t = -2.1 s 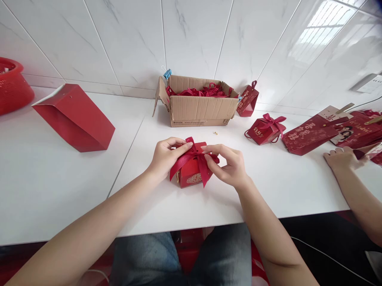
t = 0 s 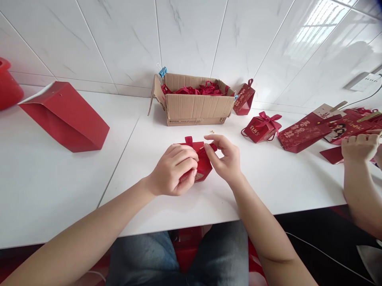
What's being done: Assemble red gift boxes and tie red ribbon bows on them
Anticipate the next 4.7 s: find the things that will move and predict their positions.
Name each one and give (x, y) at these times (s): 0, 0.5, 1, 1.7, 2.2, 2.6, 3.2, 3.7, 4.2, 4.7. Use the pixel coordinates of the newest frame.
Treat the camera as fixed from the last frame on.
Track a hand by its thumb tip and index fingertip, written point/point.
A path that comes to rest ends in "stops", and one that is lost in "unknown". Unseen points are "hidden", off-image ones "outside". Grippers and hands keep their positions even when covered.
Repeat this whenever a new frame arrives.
small red gift box with ribbon bow: (198, 162) (199, 162) (199, 163) (189, 166) stops
left hand: (192, 171)/(195, 174) (190, 172)/(193, 173) (189, 174)/(192, 175) (191, 144)/(194, 145) (191, 145)/(188, 149) (190, 145)/(182, 151) stops
right hand: (208, 147)/(205, 141) (209, 146)/(205, 141) (210, 146)/(206, 140) (204, 158)/(193, 156) (203, 159)/(189, 156) (204, 160)/(191, 152) (204, 162)/(195, 157) (206, 160)/(191, 157) stops

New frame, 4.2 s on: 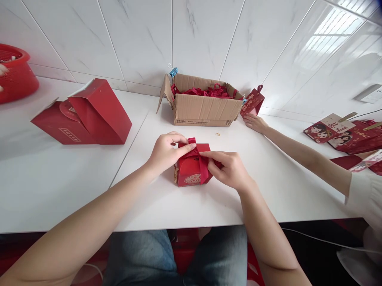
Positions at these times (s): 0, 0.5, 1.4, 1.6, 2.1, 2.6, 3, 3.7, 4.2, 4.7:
left hand: (197, 145)/(191, 148) (197, 145)/(191, 149) (193, 144)/(188, 148) (193, 143)/(188, 147) (194, 142)/(187, 146) (190, 136)/(184, 143) (192, 159)/(191, 140) (193, 174)/(196, 177) (197, 187)/(197, 179) (172, 133)/(172, 163)
right hand: (212, 161)/(199, 155) (212, 163)/(197, 156) (213, 164)/(196, 156) (211, 164)/(196, 155) (212, 160)/(200, 147) (237, 138)/(220, 142) (216, 181)/(213, 155) (210, 149)/(207, 153) (196, 157)/(199, 156) (201, 155)/(201, 159)

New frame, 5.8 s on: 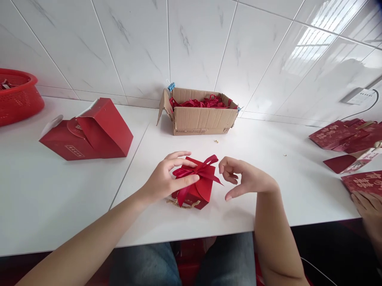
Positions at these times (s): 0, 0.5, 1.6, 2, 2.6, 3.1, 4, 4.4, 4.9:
small red gift box with ribbon bow: (194, 184) (191, 184) (190, 184) (190, 184) (194, 175) (195, 176) (199, 175) (202, 173) (198, 173)
left hand: (198, 178)/(196, 169) (197, 171)/(194, 173) (181, 153)/(182, 151) unknown
right hand: (225, 201)/(222, 177) (211, 187)/(211, 190) (231, 159)/(227, 161) (197, 175)/(196, 156) (197, 165)/(199, 164) (197, 165)/(199, 164) (212, 163)/(215, 163) (215, 153)/(218, 157) (210, 157)/(213, 158)

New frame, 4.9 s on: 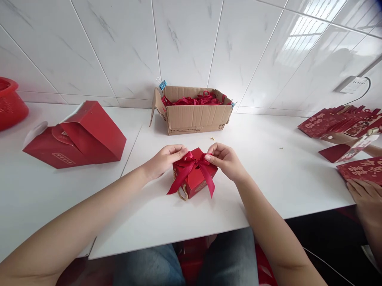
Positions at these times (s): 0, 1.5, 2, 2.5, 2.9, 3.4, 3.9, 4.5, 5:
small red gift box with ribbon bow: (194, 172) (193, 172) (193, 173) (193, 172) (193, 173) (210, 159) (258, 135) (285, 124) (285, 124)
left hand: (192, 149)/(186, 160) (184, 146)/(184, 154) (183, 147)/(177, 154) (180, 147)/(177, 151) (175, 142)/(187, 149) (166, 134)/(177, 143) (169, 136)/(178, 143) (174, 140)/(179, 144) (111, 139)/(45, 114)
right hand: (205, 156)/(209, 156) (208, 158)/(210, 162) (209, 158)/(211, 162) (210, 158)/(211, 160) (222, 149)/(211, 143) (215, 169)/(217, 132) (248, 141)/(277, 139) (237, 142)/(246, 137) (236, 143)/(242, 141)

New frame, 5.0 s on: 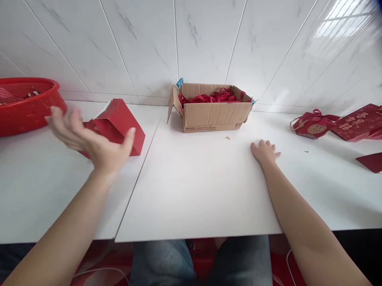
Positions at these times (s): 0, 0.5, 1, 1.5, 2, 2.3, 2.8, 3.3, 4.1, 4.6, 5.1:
tall red gift box with clear window: (121, 126) (120, 125) (192, 146) (232, 151) (218, 169) (217, 168) (212, 162) (212, 166) (213, 165) (218, 169) (232, 190)
red ribbon loop handle: hidden hidden hidden hidden hidden hidden hidden hidden (189, 83) (224, 129) (227, 145)
left hand: (134, 135)/(83, 110) (136, 135)/(84, 112) (189, 151)/(178, 138) (228, 152)/(221, 124) (212, 146)/(210, 145) (208, 140)/(207, 142) (205, 140)/(201, 144) (204, 143)/(199, 146) (204, 141)/(198, 145) (212, 140)/(207, 145) (226, 156)/(218, 160)
right hand: (254, 143)/(260, 141) (254, 144)/(260, 141) (254, 143)/(258, 140) (233, 153)/(225, 138) (225, 149)/(222, 145) (225, 147)/(222, 148) (224, 129)/(221, 128) (187, 108)/(189, 107) (192, 83)/(187, 80) (228, 138)/(238, 139) (232, 149)/(234, 142)

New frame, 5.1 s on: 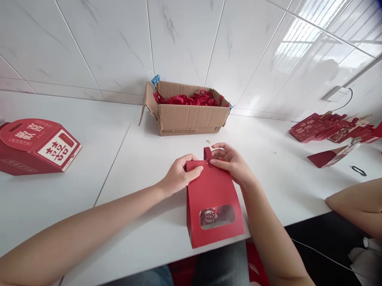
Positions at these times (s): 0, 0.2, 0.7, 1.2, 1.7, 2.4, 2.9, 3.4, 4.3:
tall red gift box with clear window: (213, 203) (213, 204) (211, 196) (205, 195) (203, 194) (205, 195) (200, 164) stops
red ribbon loop handle: (208, 154) (208, 154) (217, 149) (217, 151) (217, 152) (217, 154) (233, 186) (227, 186) (225, 190)
left hand: (206, 167)/(198, 170) (207, 170)/(199, 172) (208, 172)/(204, 176) (213, 166)/(205, 167) (211, 164)/(203, 167) (211, 167)/(203, 170) (209, 180)/(211, 188) (208, 183)/(210, 188) (207, 179)/(210, 184)
right hand: (212, 159)/(214, 150) (213, 159)/(214, 156) (217, 161)/(221, 166) (217, 161)/(224, 170) (217, 160)/(222, 170) (239, 150)/(228, 145) (225, 193)/(229, 190) (239, 184)/(221, 175) (220, 186)/(215, 175)

